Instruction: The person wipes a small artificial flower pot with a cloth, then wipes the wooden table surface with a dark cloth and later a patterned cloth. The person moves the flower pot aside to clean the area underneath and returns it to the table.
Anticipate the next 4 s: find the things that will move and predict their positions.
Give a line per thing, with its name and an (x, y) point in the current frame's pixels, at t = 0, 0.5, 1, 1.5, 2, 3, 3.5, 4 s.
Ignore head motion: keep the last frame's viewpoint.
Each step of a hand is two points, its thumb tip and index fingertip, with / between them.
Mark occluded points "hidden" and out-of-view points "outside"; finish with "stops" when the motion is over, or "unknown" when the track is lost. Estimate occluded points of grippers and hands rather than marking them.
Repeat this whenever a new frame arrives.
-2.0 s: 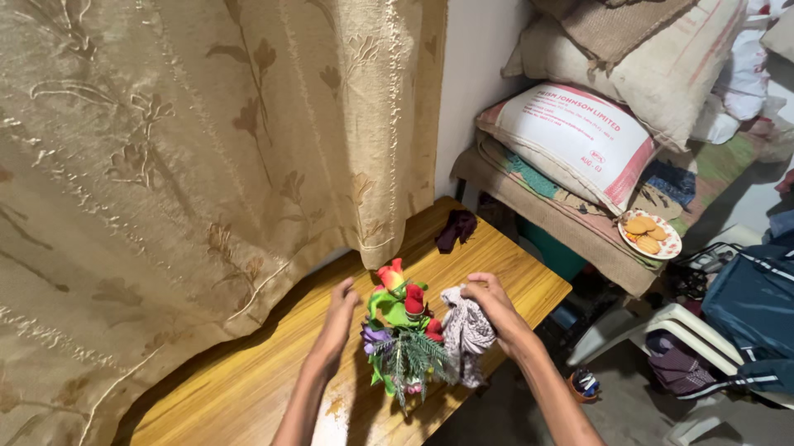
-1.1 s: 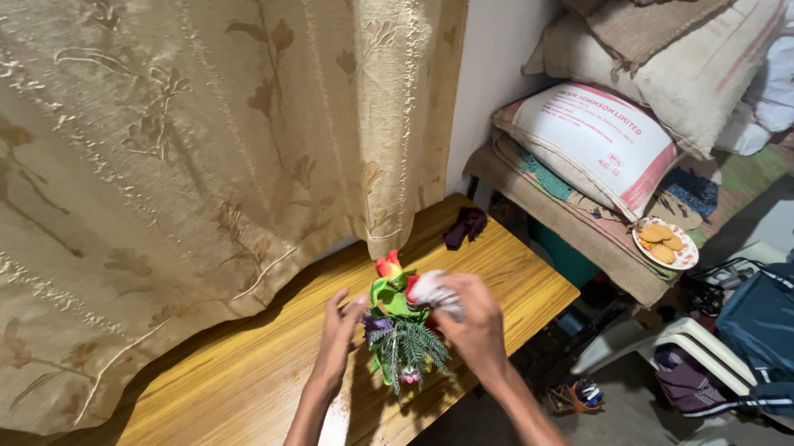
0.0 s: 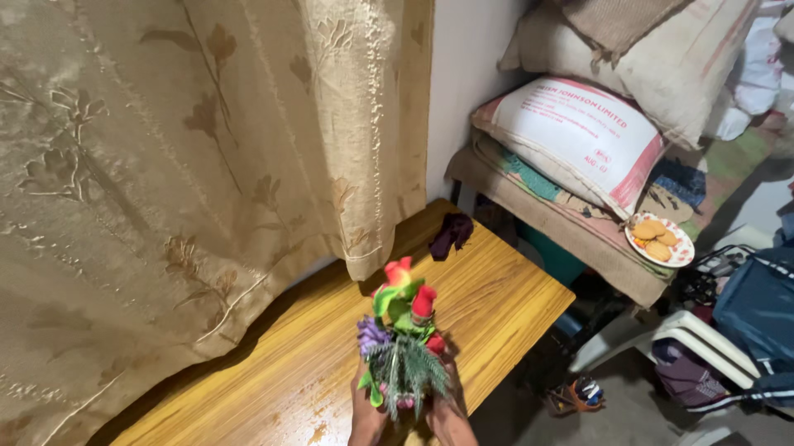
vase of artificial flowers: (403, 357) (358, 268) (355, 240) (371, 224) (407, 218) (394, 227) (421, 230) (420, 218)
light patterned cloth: (440, 321) (419, 304) (412, 274) (410, 286) (440, 281) (464, 288) (423, 307) (464, 285)
left hand: (388, 374)/(384, 363) (379, 277)/(375, 263) (376, 240)/(384, 229) (335, 217)/(383, 210) (350, 202)/(394, 196) (339, 215)/(404, 210) (365, 210)/(416, 211) (350, 214)/(408, 202)
right hand: (431, 345)/(429, 331) (409, 299)/(421, 268) (440, 288)/(415, 247) (442, 301)/(427, 286) (393, 291)/(439, 238) (464, 321)/(477, 256) (441, 333)/(439, 262) (429, 321)/(447, 268)

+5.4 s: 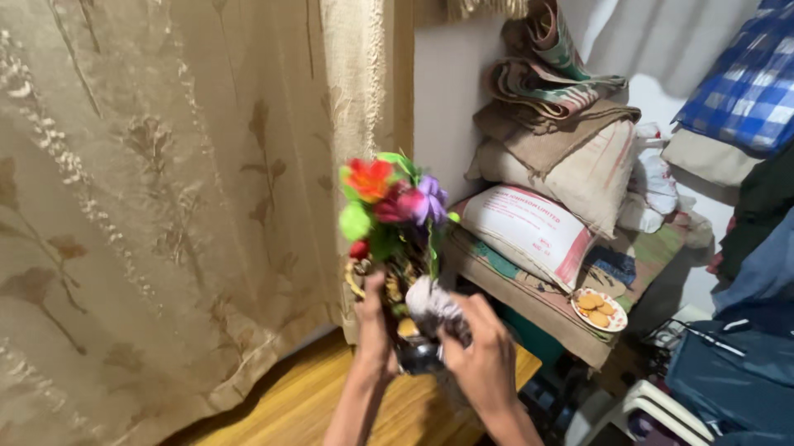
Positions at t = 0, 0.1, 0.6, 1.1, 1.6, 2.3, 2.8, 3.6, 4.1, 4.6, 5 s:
vase of artificial flowers: (397, 254) (401, 265) (416, 260) (427, 271) (430, 288) (428, 262) (405, 256) (401, 269) (413, 252) (413, 258) (401, 263)
light patterned cloth: (432, 305) (444, 335) (444, 338) (435, 358) (450, 364) (458, 332) (457, 339) (447, 335) (473, 305) (461, 326) (459, 337)
left hand: (375, 276)/(396, 268) (386, 274)/(401, 272) (404, 277)/(395, 267) (405, 286)/(422, 281) (403, 294)/(426, 288) (422, 284)/(429, 270) (393, 272)/(415, 268) (374, 277)/(406, 268) (379, 282)/(398, 255) (436, 309)/(441, 283) (404, 279)/(421, 277)
right hand: (444, 327)/(452, 298) (448, 342)/(449, 317) (460, 361)/(455, 327) (451, 374)/(436, 331) (428, 376)/(434, 343) (454, 328)/(460, 307) (462, 351)/(458, 319) (425, 350)/(433, 308) (437, 319)/(448, 285) (455, 312)/(449, 318) (448, 318)/(437, 311)

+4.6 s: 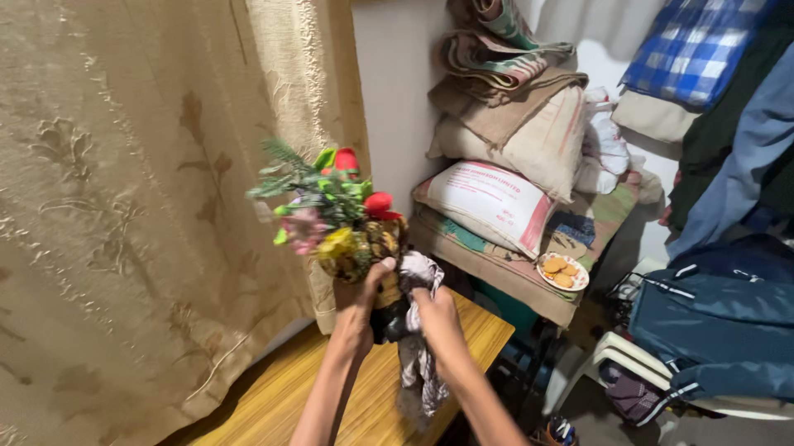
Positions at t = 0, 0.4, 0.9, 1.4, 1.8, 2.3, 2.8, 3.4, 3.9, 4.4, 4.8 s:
vase of artificial flowers: (360, 242) (351, 248) (354, 245) (376, 228) (344, 239) (341, 239) (349, 253) (370, 246) (367, 238) (372, 235) (380, 245)
light patterned cloth: (419, 304) (416, 315) (409, 330) (407, 361) (397, 290) (399, 296) (397, 296) (449, 266) (399, 256) (416, 245) (440, 264)
left hand: (387, 291)/(392, 264) (354, 264)/(375, 260) (357, 266)/(382, 259) (378, 252)/(368, 242) (336, 249)/(352, 239) (322, 252)/(344, 236) (337, 258)/(342, 244) (344, 252)/(383, 246) (349, 246)/(350, 229) (341, 232)/(358, 224) (341, 232)/(379, 219)
right hand: (412, 290)/(408, 297) (404, 298)/(394, 292) (402, 302)/(394, 300) (375, 302)/(382, 274) (388, 288)/(397, 270) (400, 302)/(403, 281) (394, 299)/(401, 276) (409, 266)/(443, 242) (401, 286)/(394, 233) (427, 264)/(436, 224) (457, 245)/(461, 225)

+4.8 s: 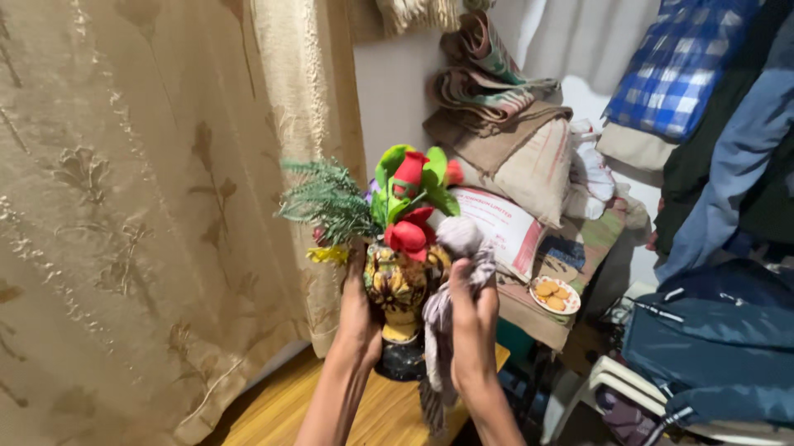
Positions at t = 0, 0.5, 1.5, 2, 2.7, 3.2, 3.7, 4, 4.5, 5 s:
vase of artificial flowers: (395, 260) (382, 260) (407, 264) (418, 257) (379, 247) (369, 246) (376, 262) (380, 262) (389, 279) (393, 283)
light patterned cloth: (453, 279) (425, 294) (458, 307) (452, 289) (412, 292) (389, 314) (419, 347) (401, 340) (437, 322) (432, 326)
left hand: (358, 247)/(394, 236) (347, 250)/(373, 239) (356, 256)/(397, 249) (381, 250)/(395, 265) (352, 256)/(382, 249) (345, 271)/(381, 262) (341, 269)/(373, 257) (346, 267)/(380, 256) (354, 265)/(399, 270) (333, 282)/(390, 278)
right hand: (469, 260)/(472, 242) (434, 319)/(433, 273) (459, 299)/(470, 277) (439, 287)/(463, 274) (427, 299)/(426, 263) (396, 329)/(387, 296) (423, 343)/(419, 322) (410, 348)/(410, 323) (430, 285)/(426, 265) (429, 282)/(425, 271)

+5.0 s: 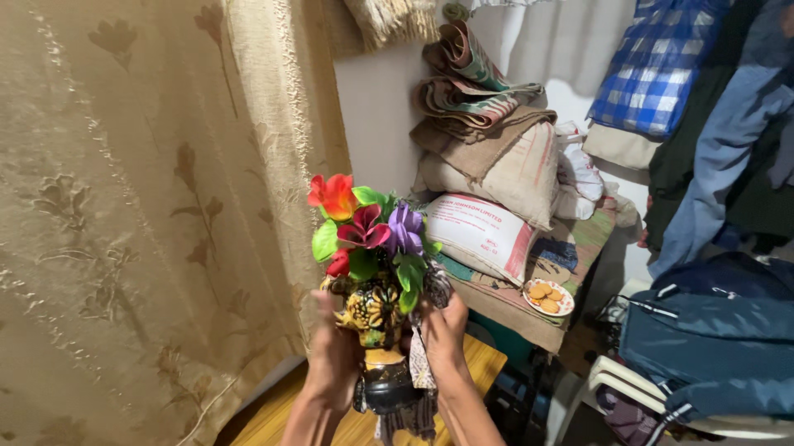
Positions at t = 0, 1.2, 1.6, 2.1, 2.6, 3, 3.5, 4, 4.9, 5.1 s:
vase of artificial flowers: (376, 295) (315, 306) (330, 300) (366, 299) (370, 301) (372, 301) (362, 290) stops
light patterned cloth: (424, 334) (409, 407) (399, 399) (399, 399) (399, 399) (399, 399) (395, 398) (425, 367) (427, 288) (409, 287)
dark purple cloth: (400, 312) (400, 312) (400, 312) (400, 312) (400, 312) (400, 312) (400, 312) (400, 312) (411, 317) (412, 326)
left hand: (317, 296)/(377, 289) (324, 340)/(327, 320) (335, 336)/(335, 317) (352, 338)/(350, 329) (349, 341)/(344, 332) (355, 335)/(345, 328) (382, 427)/(393, 384) (412, 369)/(410, 351) (413, 352)/(411, 318) (408, 368)/(407, 340)
right hand: (416, 291)/(412, 280) (378, 361)/(375, 349) (372, 324)/(373, 299) (390, 312)/(391, 310) (379, 321)/(377, 310) (381, 326)/(381, 313) (407, 418)/(396, 378) (430, 370)/(433, 335) (426, 304)/(438, 280) (411, 317)/(417, 285)

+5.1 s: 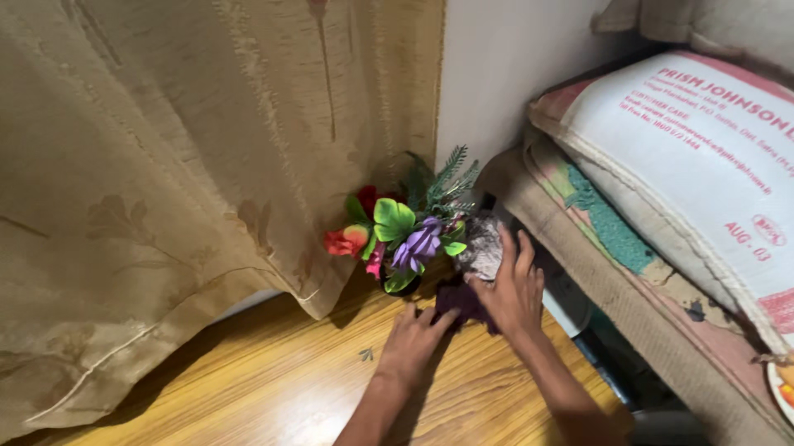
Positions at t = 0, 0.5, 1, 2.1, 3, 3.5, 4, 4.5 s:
light patterned cloth: (481, 248) (438, 283) (438, 283) (438, 283) (438, 283) hidden hidden hidden
dark purple cloth: (462, 304) (418, 353) outside outside outside outside outside outside
left hand: (434, 349)/(449, 310) (397, 365)/(412, 341) outside outside/(424, 437) outside outside outside outside
right hand: (468, 279)/(499, 231) (407, 368)/(421, 337) outside outside/(463, 423) outside outside outside outside

